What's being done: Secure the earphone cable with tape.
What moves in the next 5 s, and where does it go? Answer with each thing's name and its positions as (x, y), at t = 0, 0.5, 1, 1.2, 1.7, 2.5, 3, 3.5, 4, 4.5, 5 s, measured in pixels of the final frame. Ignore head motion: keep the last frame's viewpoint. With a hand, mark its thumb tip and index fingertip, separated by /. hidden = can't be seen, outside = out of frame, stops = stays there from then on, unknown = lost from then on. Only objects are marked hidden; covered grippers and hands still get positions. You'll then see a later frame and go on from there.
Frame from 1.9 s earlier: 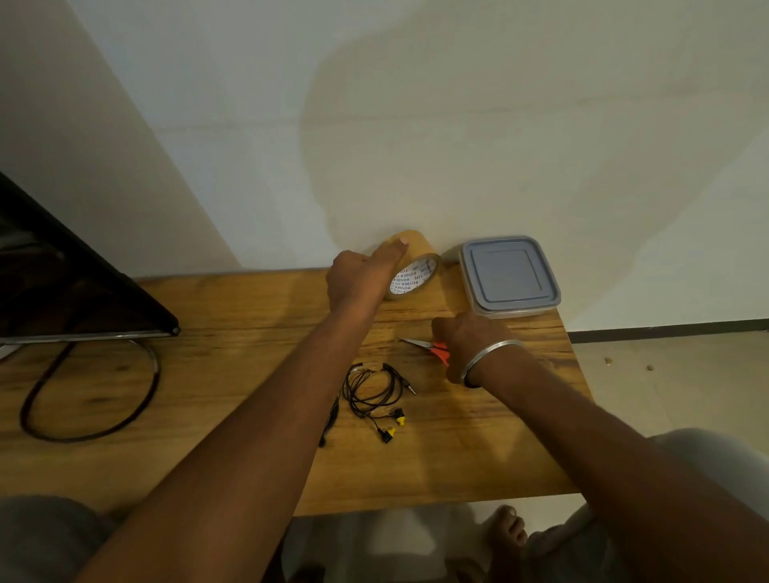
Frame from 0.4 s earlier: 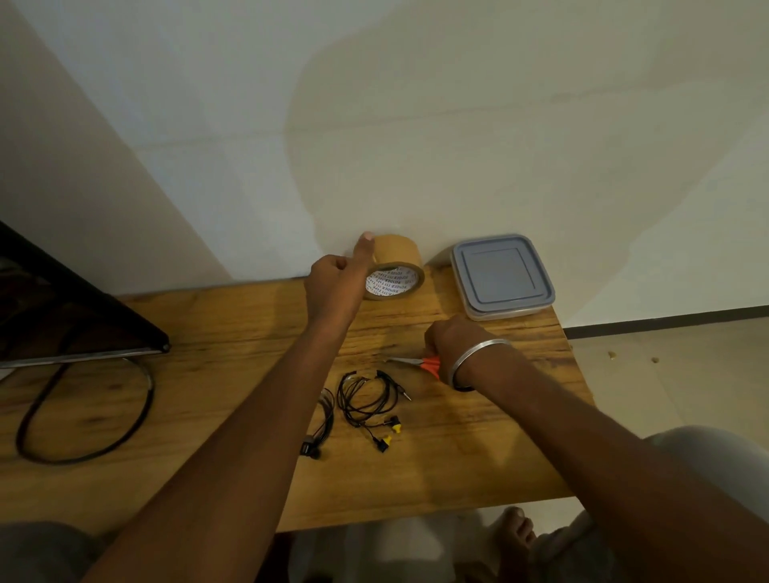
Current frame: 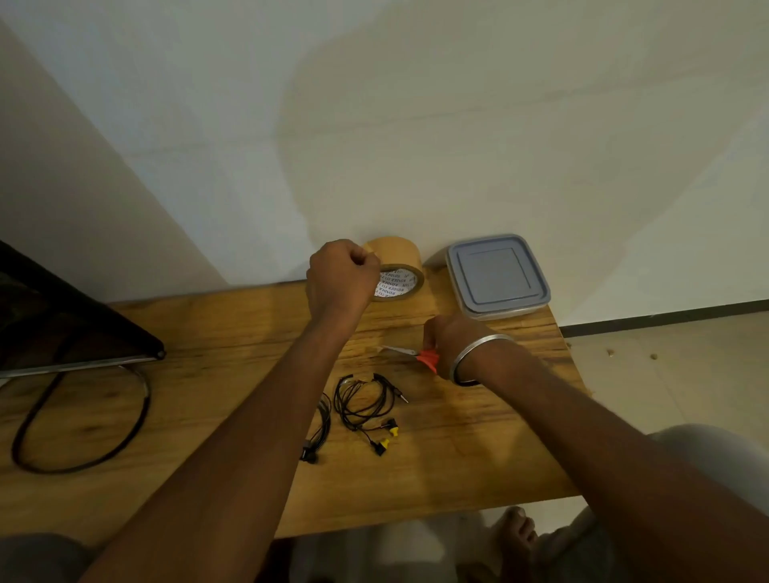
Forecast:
brown tape roll: (394, 267) (383, 283) (387, 294) (387, 300) (397, 296) (374, 301) (381, 300) (371, 304) (378, 291) stops
orange-handled scissors: (419, 356) (397, 277) (392, 285) (392, 286) (400, 285) (372, 297) (384, 287) (382, 288) (344, 355) (335, 334) (341, 327)
left hand: (372, 251)/(373, 260) (361, 287)/(366, 294) (342, 320)/(353, 319) (336, 321)/(344, 324) (332, 316)/(315, 305) (347, 303)/(349, 294) (350, 304)/(345, 301) (325, 302)/(324, 298) (331, 287)/(324, 284) (334, 291)/(331, 283) (340, 292)/(341, 278)
right hand: (436, 364)/(431, 342) (392, 310)/(386, 285) (391, 316)/(386, 298) (391, 310)/(386, 305) (394, 303)/(390, 302) (369, 318)/(365, 297) (381, 306)/(373, 297) (382, 301)/(375, 307) (346, 362)/(349, 383) (341, 336)/(332, 355) (343, 335)/(338, 343)

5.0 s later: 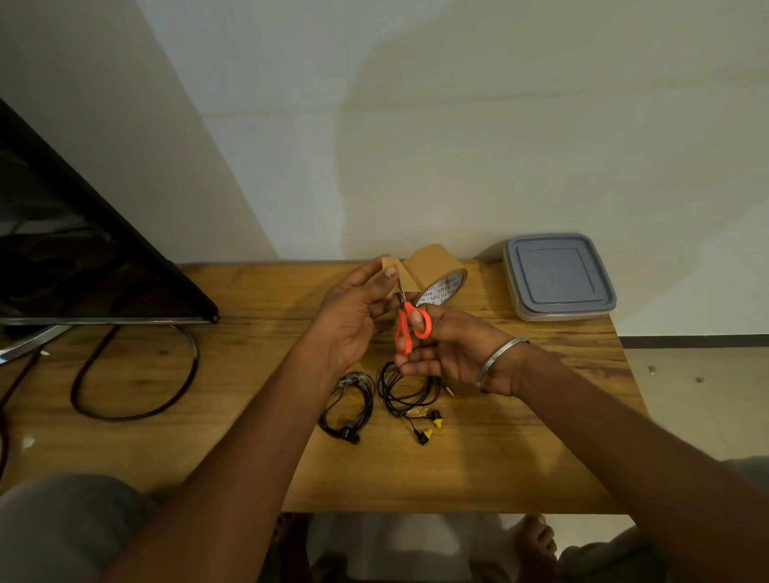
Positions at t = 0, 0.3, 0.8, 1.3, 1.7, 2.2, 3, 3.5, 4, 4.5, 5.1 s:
orange-handled scissors: (407, 311) (406, 309) (420, 280) (473, 335) (468, 336) (474, 346) stops
small piece of brown tape: hidden hidden (393, 272) (381, 276) (358, 333) (391, 351) (402, 318) (392, 341) (390, 347) (388, 342) (375, 367)
coiled black earphones: (347, 406) (347, 406) (347, 406) (347, 406) (347, 406) (347, 406) (347, 406) (348, 405) (347, 402) (343, 395) (360, 397)
left hand: (399, 275)/(398, 262) (398, 280)/(400, 279) (401, 278)/(412, 280) (387, 277)/(387, 279) (363, 333)/(358, 334) (394, 358)/(388, 356) (349, 309)/(351, 323) (337, 395)/(321, 390) (335, 389)/(331, 382) (336, 377)/(340, 373) (364, 375)/(373, 363)
right hand: (405, 320)/(393, 327) (407, 322)/(399, 325) (420, 292)/(402, 300) (478, 345)/(482, 322) (480, 337)/(481, 319) (392, 341)/(392, 346) (411, 310)/(408, 313) (401, 331)/(405, 337) (397, 336)/(399, 343) (396, 331)/(400, 336) (377, 361)/(381, 361)

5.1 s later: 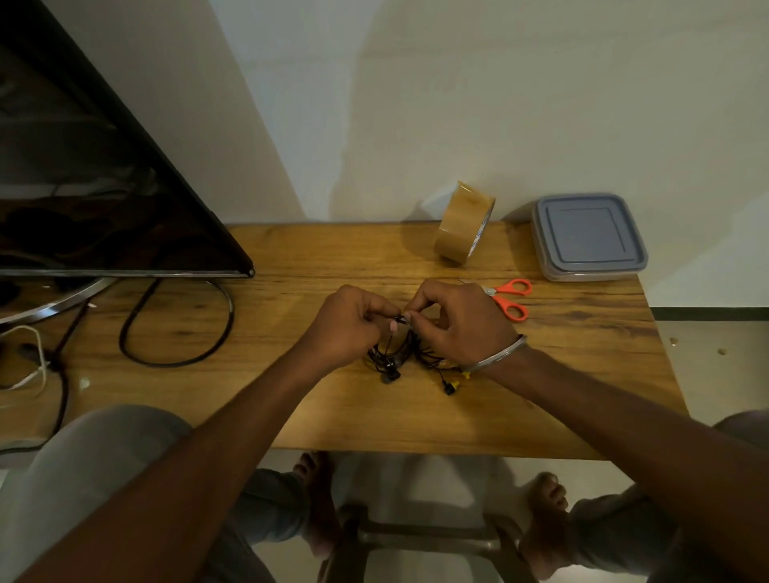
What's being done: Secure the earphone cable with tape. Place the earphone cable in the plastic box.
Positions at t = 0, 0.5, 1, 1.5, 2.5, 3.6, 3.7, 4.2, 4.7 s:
coiled black earphones: (390, 349) (386, 348) (388, 340) (400, 343) (402, 338) (396, 362) stops
clear plastic box: (588, 246) (588, 246) (588, 246) (588, 246) (588, 246) (588, 246) (588, 242) (563, 260) (553, 258)
grey-blue box lid: (590, 233) (590, 233) (590, 233) (590, 233) (590, 233) (590, 233) (592, 233) (566, 251) (559, 245)
left hand: (394, 328)/(402, 317) (395, 324)/(381, 305) (394, 314)/(380, 295) (390, 320)/(400, 315) (398, 302)/(405, 319) (406, 285)/(410, 288) (446, 288)/(451, 293) (459, 314)/(467, 331) (449, 301)/(462, 311)
right hand: (408, 313)/(411, 313) (397, 334)/(400, 317) (400, 312)/(404, 309) (409, 327)/(407, 310) (407, 310)/(403, 303) (546, 246)/(556, 225) (525, 278)/(555, 232) (520, 281)/(531, 251) (538, 301)/(541, 246)

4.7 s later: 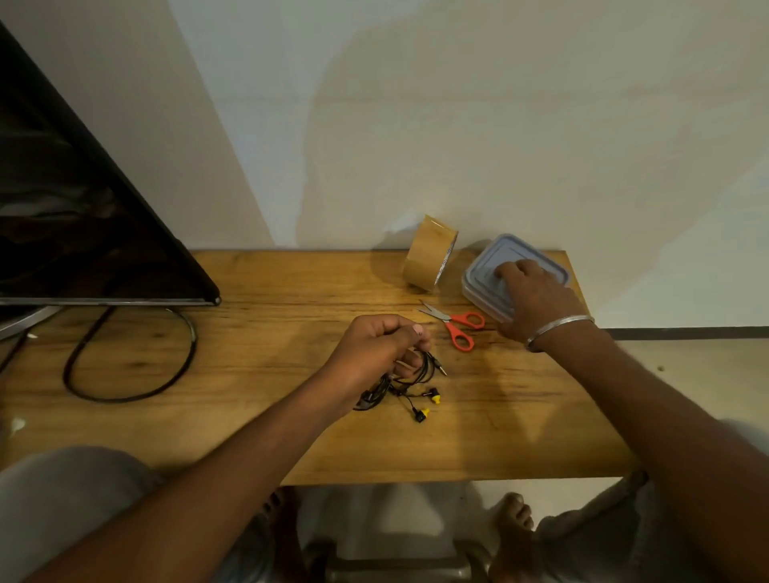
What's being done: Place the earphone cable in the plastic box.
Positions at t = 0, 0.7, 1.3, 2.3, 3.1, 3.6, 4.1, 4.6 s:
coiled black earphones: (371, 393) (371, 393) (371, 393) (371, 393) (367, 382) (366, 381) (366, 389) (342, 282)
black and yellow earphones: (415, 377) (415, 377) (415, 377) (415, 377) (415, 377) (403, 382) (340, 271) (336, 304)
clear plastic box: (511, 287) (487, 239) (330, 298) (341, 290) stops
grey-blue box lid: (515, 275) (505, 227) (325, 286) (344, 239) (494, 344) stops
left hand: (417, 328)/(429, 338) (408, 301)/(421, 310) (292, 306)/(301, 291) (308, 313)/(303, 304) (350, 406)/(362, 389) (354, 403)/(357, 393) (351, 415)/(338, 410) (331, 287)/(341, 276)
right hand: (499, 326)/(500, 276) (498, 255)/(518, 241) (318, 340)/(307, 305) (396, 199)/(390, 190) (504, 288)/(507, 280) (412, 342)/(411, 334) (370, 250)/(372, 247) (385, 250)/(383, 255)

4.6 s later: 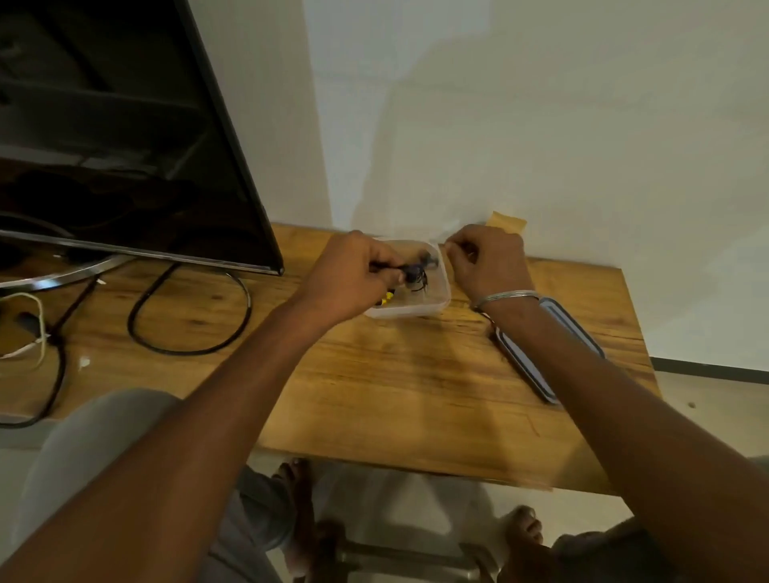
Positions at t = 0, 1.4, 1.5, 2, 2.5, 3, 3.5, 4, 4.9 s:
brown tape roll: (505, 231) (505, 231) (505, 231) (505, 231) (505, 231) (505, 231) (505, 231) (509, 247) (611, 368)
orange-handled scissors: (502, 324) (502, 324) (502, 324) (502, 324) (502, 324) (502, 324) (502, 324) (502, 324) (532, 367)
coiled black earphones: (408, 268) (386, 297) hidden hidden hidden hidden hidden hidden hidden
clear plastic box: (407, 280) (403, 297) (409, 302) (401, 307) (404, 308) (484, 335) (591, 295) (617, 294) (617, 294)
grey-blue box lid: (549, 349) (438, 275) (410, 291) (402, 297) (402, 298) (487, 325) (597, 284) (632, 286) (632, 286)
left hand: (399, 271)/(408, 262) (370, 300)/(365, 273) (364, 299)/(367, 284) (378, 298)/(364, 290) (362, 306)/(365, 285) (441, 320)/(435, 303) (485, 351)/(498, 340) (497, 272)/(464, 243) (517, 388)/(533, 376)
right hand: (452, 243)/(448, 247) (486, 229)/(488, 233) (462, 256)/(463, 258) (441, 281)/(445, 278) (445, 288)/(448, 263) (533, 308)/(527, 289) (645, 281)/(636, 277) (553, 265)/(556, 242) (612, 336)/(615, 330)

